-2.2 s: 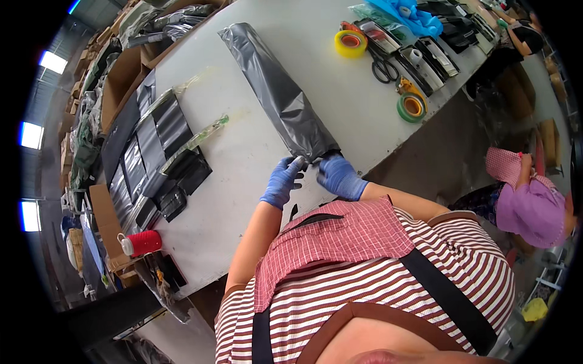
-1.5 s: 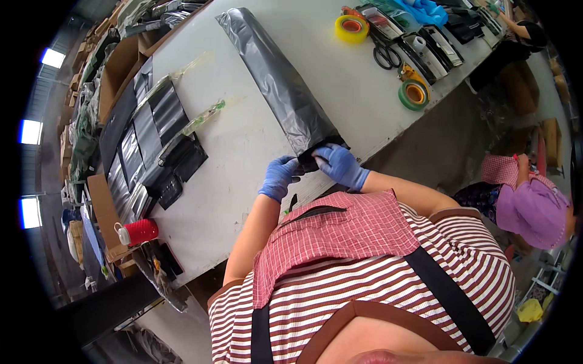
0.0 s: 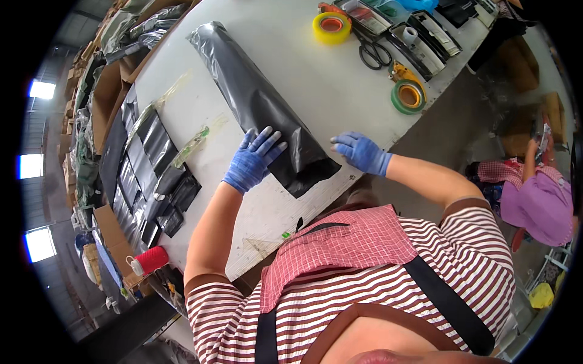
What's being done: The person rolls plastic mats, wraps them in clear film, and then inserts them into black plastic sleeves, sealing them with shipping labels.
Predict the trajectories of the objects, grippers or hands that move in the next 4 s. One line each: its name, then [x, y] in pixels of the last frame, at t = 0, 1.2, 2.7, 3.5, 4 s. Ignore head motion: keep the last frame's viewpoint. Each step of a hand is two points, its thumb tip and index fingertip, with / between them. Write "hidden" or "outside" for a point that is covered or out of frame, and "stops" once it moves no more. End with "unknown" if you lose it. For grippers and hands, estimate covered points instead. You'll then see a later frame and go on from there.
white printed shipping label: hidden hidden [425, 53] [421, 42] [372, 90]
left hand: [269, 166]/[285, 142] [290, 184]/[281, 166] [284, 152]/[241, 137] [277, 141]/[244, 120] [352, 93]/[351, 89]
right hand: [344, 155]/[336, 149] [312, 91]/[316, 90] [398, 63]/[395, 60] [417, 57]/[416, 57] [380, 101]/[377, 94]

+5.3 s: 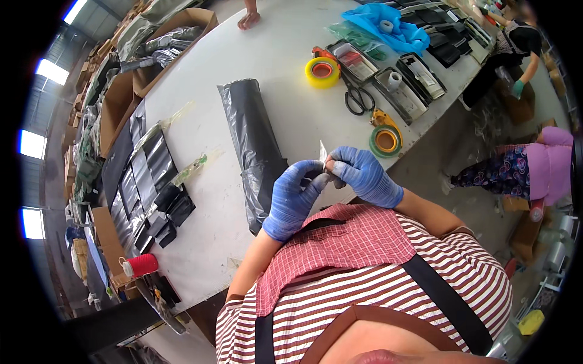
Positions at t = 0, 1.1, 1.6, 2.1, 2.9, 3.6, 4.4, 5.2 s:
long black plastic sleeve package: [255, 150] [255, 150] [259, 153] [260, 153] [235, 153] [216, 184] [244, 166] [211, 152]
white printed shipping label: [323, 157] [291, 145] [252, 125] [241, 130] [224, 137] [216, 157] [242, 136] hidden
label backing paper: hidden [351, 153] [425, 204] hidden hidden hidden hidden hidden
orange tape dispenser with green tape roll: [385, 135] [385, 135] [385, 135] [385, 135] [382, 138] [275, 198] [302, 192] [212, 181]
left hand: [322, 177]/[319, 166] [262, 145]/[263, 143] [236, 146]/[239, 138] [273, 132]/[261, 110] [273, 206]/[240, 184] [221, 209]/[247, 208] [226, 179]/[228, 184] [219, 198]/[192, 182]
right hand: [333, 163]/[327, 168] [380, 159]/[383, 158] [422, 218]/[428, 218] [389, 172]/[396, 175] [392, 143]/[396, 137] [292, 200]/[279, 174] [311, 206]/[310, 178] [228, 191]/[223, 167]

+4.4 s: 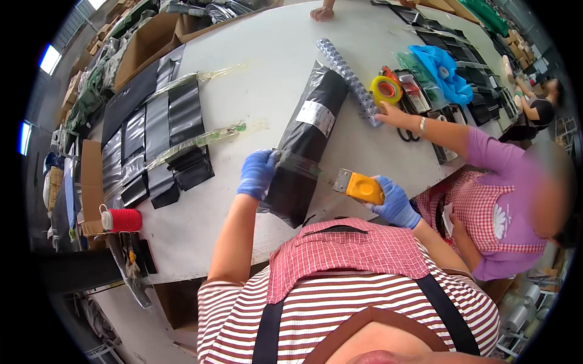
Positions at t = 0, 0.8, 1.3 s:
long black plastic sleeve package: [304, 146] [272, 119] [273, 144]
orange tape dispenser with green tape roll: [362, 188] [268, 148] [343, 184]
left hand: [279, 152]/[275, 158] [258, 169]/[236, 142] [260, 182]/[249, 171]
right hand: [363, 204]/[370, 178] [279, 164]/[282, 139] [347, 196]/[349, 171]

